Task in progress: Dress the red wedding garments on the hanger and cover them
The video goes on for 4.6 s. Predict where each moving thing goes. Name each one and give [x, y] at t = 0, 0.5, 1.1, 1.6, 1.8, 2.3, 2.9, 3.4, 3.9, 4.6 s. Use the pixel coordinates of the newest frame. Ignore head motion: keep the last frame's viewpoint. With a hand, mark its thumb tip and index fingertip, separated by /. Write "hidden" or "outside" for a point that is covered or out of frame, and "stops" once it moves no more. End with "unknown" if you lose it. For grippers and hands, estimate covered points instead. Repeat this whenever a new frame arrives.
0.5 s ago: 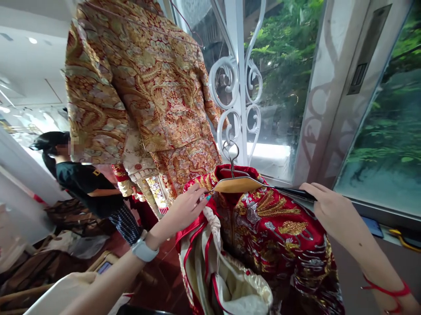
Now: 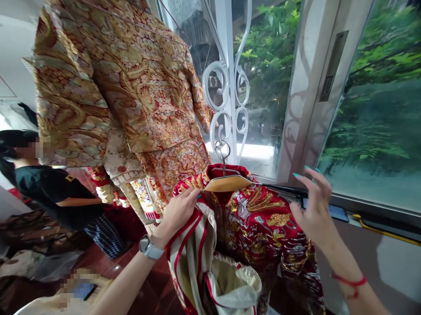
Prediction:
wooden hanger with black arms: [228, 184] [234, 183] [231, 183] [229, 181] [229, 181] [229, 180] [234, 181] [231, 179] [238, 177] [239, 176]
cream skirt with red trim: [212, 267] [214, 268] [240, 265] [240, 259] [238, 256] [236, 258] [238, 263] [229, 246] [233, 252] [243, 270]
left hand: [194, 199]/[201, 195] [199, 199]/[207, 193] [196, 196]/[204, 190] [196, 196]/[203, 189] [197, 196]/[203, 189] [196, 198]/[204, 190] [199, 203]/[206, 194] [225, 183]/[223, 184] [236, 184]/[228, 188] [238, 183]/[230, 187]
right hand: [299, 205]/[296, 186] [259, 278]/[255, 281] [325, 209]/[324, 213] [355, 223]/[328, 201] [340, 202]/[322, 193] [336, 189]/[305, 183] [332, 195]/[303, 175] [294, 190]/[279, 179] [319, 155]/[307, 144] [280, 208]/[260, 195]

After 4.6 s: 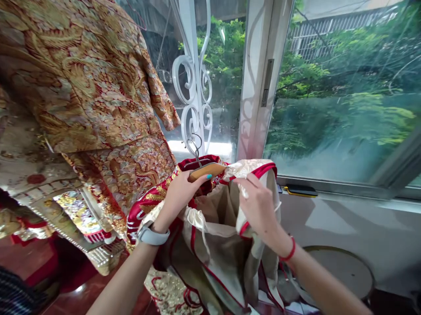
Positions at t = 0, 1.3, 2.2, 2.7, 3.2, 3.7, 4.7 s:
wooden hanger with black arms: [206, 171] [204, 172] [202, 172] [203, 170] [199, 175] stops
cream skirt with red trim: [220, 247] [217, 253] [207, 249] [214, 248] [209, 256] [217, 249] [212, 264]
left hand: [208, 174]/[200, 180] [204, 177]/[193, 183] [199, 177]/[193, 177] [203, 175]/[193, 181] [187, 190]/[181, 177] [225, 255]/[223, 248] [224, 312]/outside
right hand: [243, 187]/[228, 181] [273, 175]/[268, 182] [276, 189]/[276, 179] [286, 183]/[265, 167] [258, 216]/[265, 204] [249, 232]/[249, 239] outside/[261, 308]

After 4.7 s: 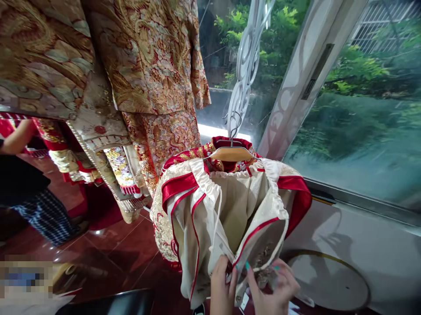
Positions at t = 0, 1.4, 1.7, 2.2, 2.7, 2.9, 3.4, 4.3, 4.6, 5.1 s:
cream skirt with red trim: [230, 229] [231, 236] [235, 240] [236, 240] [240, 234] [240, 231] [243, 230] [232, 215] [232, 206] [246, 210]
left hand: [235, 266]/[236, 271] [235, 273]/[239, 277] [232, 262]/[239, 262] [238, 236]/[242, 237] [233, 225]/[235, 230] [234, 225]/[233, 232] [221, 264]/[220, 272] [233, 162]/[234, 156] [254, 155]/[248, 159] [255, 153]/[250, 157]
right hand: [251, 274]/[270, 271] [243, 268]/[248, 275] [243, 237]/[241, 240] [241, 234]/[241, 240] [243, 190]/[243, 198] [241, 190]/[239, 198] [267, 207]/[260, 207] [286, 163]/[278, 165] [286, 166]/[282, 171] [305, 140]/[306, 146]

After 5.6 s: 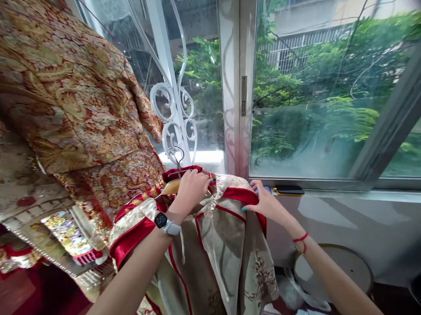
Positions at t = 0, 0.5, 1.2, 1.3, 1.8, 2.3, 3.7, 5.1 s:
cream skirt with red trim: [204, 247] [217, 246] [198, 260] [193, 258] [191, 253] [197, 265] [201, 261] [185, 290]
left hand: [210, 180]/[205, 185] [208, 176]/[208, 180] [207, 181]/[203, 183] [206, 181]/[202, 183] [205, 179]/[205, 183] [150, 196]/[152, 190] [156, 205]/[151, 205] [106, 230]/[112, 217]
right hand: [248, 201]/[248, 186] [267, 173]/[257, 162] [215, 182]/[219, 183] [216, 182]/[219, 184] [225, 170]/[234, 172] [227, 183]/[228, 183] [184, 178]/[191, 180] unknown

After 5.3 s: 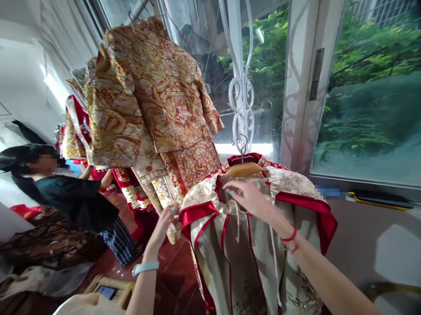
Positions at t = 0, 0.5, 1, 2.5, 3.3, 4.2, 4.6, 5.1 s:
cream skirt with red trim: [253, 245] [243, 251] [247, 251] [255, 246] stops
left hand: [175, 210]/[177, 207] [169, 211]/[171, 218] [207, 234]/[204, 225] [250, 224]/[252, 223] [253, 223]/[253, 224] [253, 225]/[255, 223] [252, 226]/[254, 225] [255, 230]/[259, 226]
right hand: [232, 189]/[225, 188] [252, 170]/[253, 170] [254, 178]/[252, 170] [258, 225]/[255, 218] [263, 223]/[258, 221] [260, 226]/[255, 220] [254, 223]/[251, 226] [254, 222]/[260, 230]

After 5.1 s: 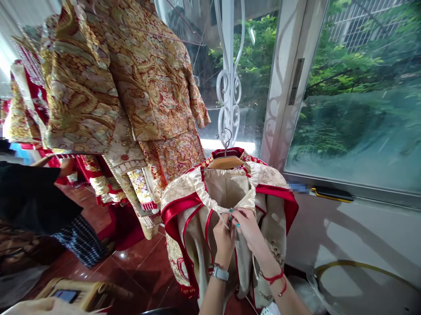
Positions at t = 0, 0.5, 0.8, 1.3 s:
left hand: [232, 221]/[236, 217] [230, 216]/[234, 218] [228, 218]/[232, 219] [226, 197]/[233, 191]
right hand: [231, 212]/[235, 220] [230, 200]/[238, 207] [230, 203]/[233, 212] [281, 192]/[280, 173]

